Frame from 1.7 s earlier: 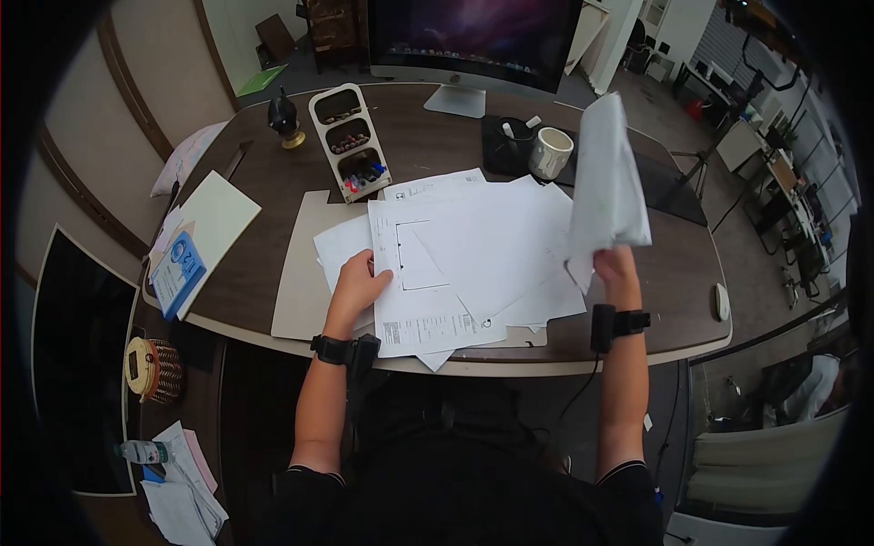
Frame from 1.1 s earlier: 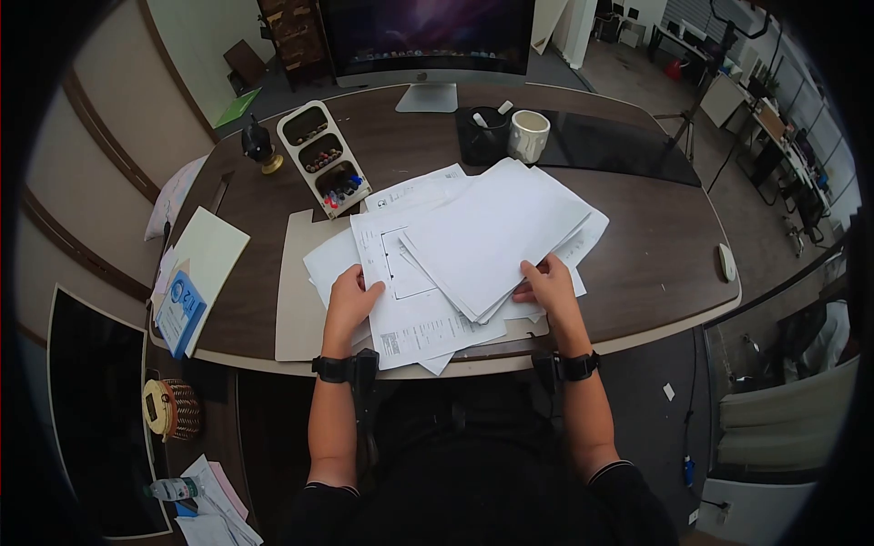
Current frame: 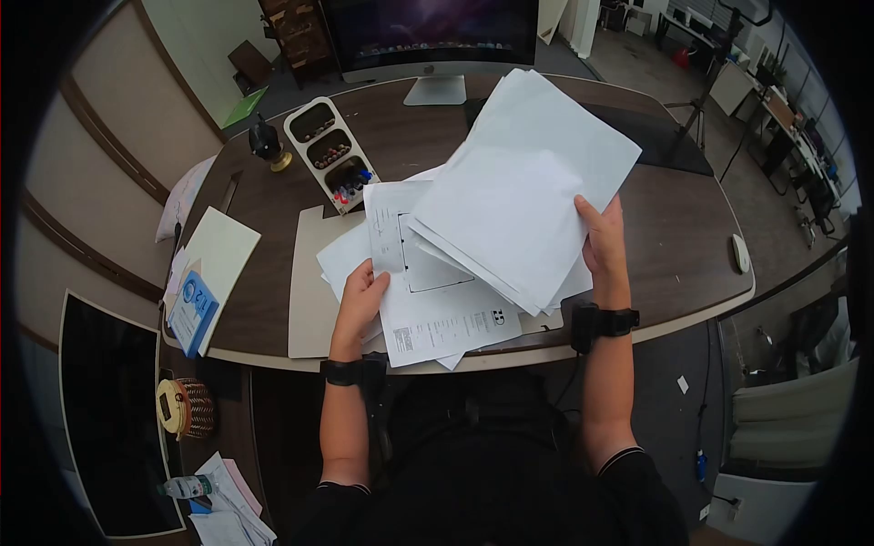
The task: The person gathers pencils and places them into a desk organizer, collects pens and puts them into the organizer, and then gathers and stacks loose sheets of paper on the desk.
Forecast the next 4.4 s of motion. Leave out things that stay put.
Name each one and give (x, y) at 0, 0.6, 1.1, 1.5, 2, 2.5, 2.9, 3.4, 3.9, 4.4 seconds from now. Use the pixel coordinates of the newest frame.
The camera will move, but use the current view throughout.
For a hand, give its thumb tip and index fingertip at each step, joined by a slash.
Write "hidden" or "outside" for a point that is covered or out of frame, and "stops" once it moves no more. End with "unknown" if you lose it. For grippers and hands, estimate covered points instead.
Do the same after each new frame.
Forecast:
stack of white papers: (526, 188) (454, 287) (445, 187) (451, 212) (495, 183) (561, 164) (524, 195) (478, 236) (448, 288) (463, 253)
blank white sheet: (344, 255) (344, 255) (344, 255) (344, 255) (344, 255) (397, 254) (413, 262) (390, 276) hidden hidden
left hand: (389, 274)/(396, 263) (410, 286)/(407, 268) (384, 251)/(360, 207) (387, 255)/(367, 218) (394, 260)/(390, 229) (397, 304)/(400, 280) (443, 282)/(440, 261) (393, 297)/(356, 268) (395, 278)/(402, 267) (424, 254)/(416, 227)
right hand: (578, 196)/(590, 173) (494, 263)/(517, 223) (531, 201)/(519, 174) (530, 218)/(523, 185) (554, 199)/(555, 177) (596, 205)/(603, 187) unknown

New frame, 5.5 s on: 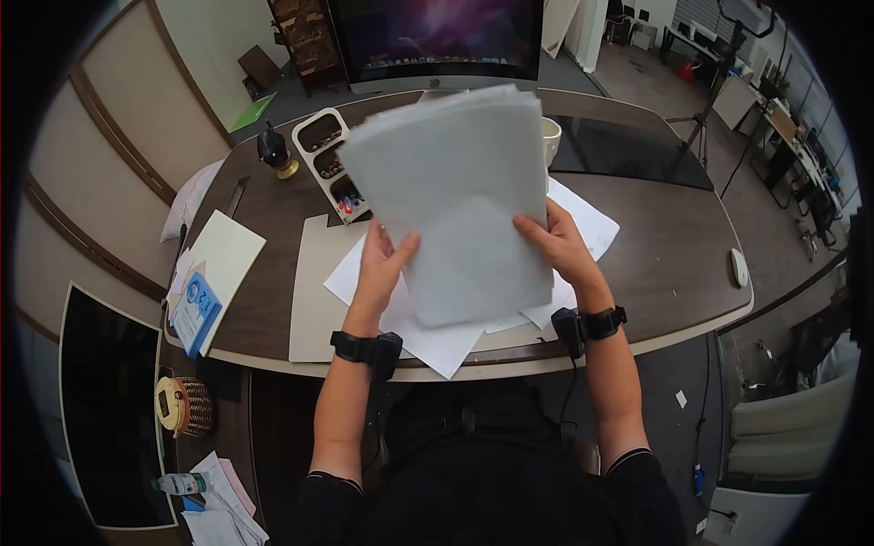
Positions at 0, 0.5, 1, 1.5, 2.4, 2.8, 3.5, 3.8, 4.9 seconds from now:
stack of white papers: (462, 205) (460, 221) (463, 212) (599, 202) (551, 247) (548, 249) (516, 251) (524, 243) (489, 206)
white sheet with small handwriting: (584, 222) (584, 222) (584, 222) (584, 222) (584, 222) (499, 200) hidden hidden hidden
left hand: (417, 234)/(398, 205) (394, 244)/(381, 212) (404, 242)/(392, 208) (447, 274)/(444, 255) (463, 230)/(456, 238) (499, 249)/(479, 231) (475, 264)/(475, 257) (492, 285)/(487, 277) (438, 265)/(430, 220)
right hand: (518, 217)/(510, 204) (532, 225)/(537, 192) (518, 241)/(513, 224) (613, 232)/(617, 218) (578, 265)/(581, 251) (575, 268)/(579, 255) (570, 262)/(569, 256) (576, 253)/(576, 225) (550, 226)/(550, 201)

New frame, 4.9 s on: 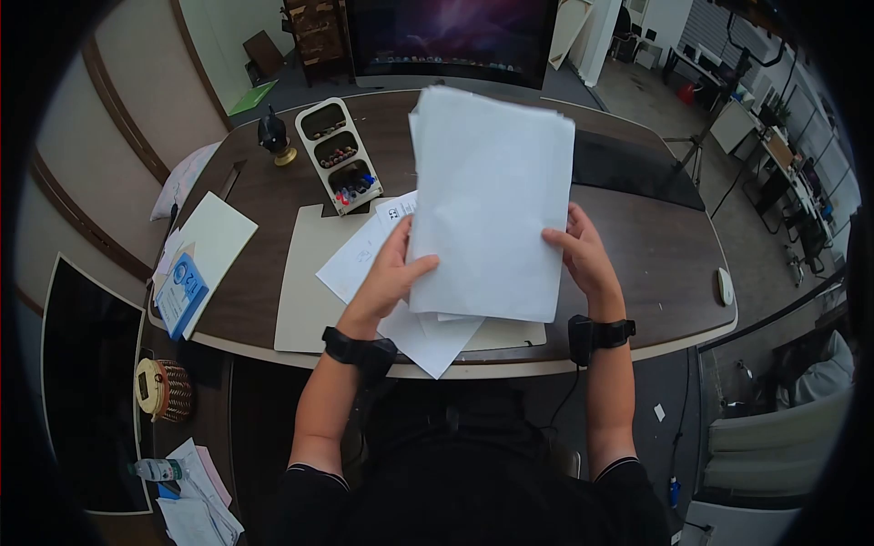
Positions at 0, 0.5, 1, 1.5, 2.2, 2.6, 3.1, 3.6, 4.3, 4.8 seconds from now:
stack of white papers: (489, 207) (462, 279) (453, 202) (448, 217) (454, 229) (451, 224) (451, 230) (467, 245) (455, 258) (442, 228)
left hand: (435, 261)/(429, 217) (370, 255)/(375, 238) (375, 219)/(381, 193) (388, 254)/(382, 228) (384, 256)/(367, 219) (387, 260)/(370, 214) (387, 256)/(392, 237) (423, 250)/(412, 233) (411, 266)/(404, 269) (338, 308)/(329, 292)
right hand: (547, 231)/(548, 207) (516, 245)/(517, 225) (521, 217)/(520, 194) (519, 253)/(515, 226) (520, 267)/(515, 228) (518, 275)/(509, 240) (511, 255)/(515, 222) (513, 240)/(510, 224) (501, 245)/(504, 225) (502, 228)/(499, 212)

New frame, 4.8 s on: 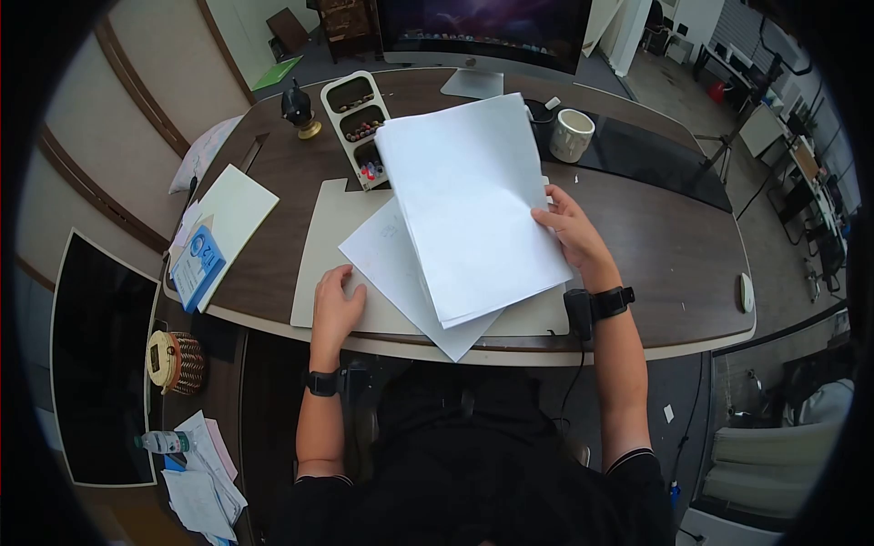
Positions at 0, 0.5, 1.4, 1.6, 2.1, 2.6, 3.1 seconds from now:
stack of white papers: (471, 207) (444, 260) (470, 189) (495, 194) (510, 212) (503, 210) (498, 268)
left hand: (358, 285)/(350, 268) (368, 286)/(357, 267) (404, 209)/(396, 178) (424, 211)/(419, 178) (423, 210)/(404, 162) (437, 238)/(433, 210) (445, 271)/(446, 261)
right hand: (533, 212)/(530, 196) (492, 239)/(490, 221) (533, 219)/(533, 192) (561, 227)/(569, 193) (599, 213)/(608, 169) (556, 244)/(554, 209) (551, 285)/(543, 262)

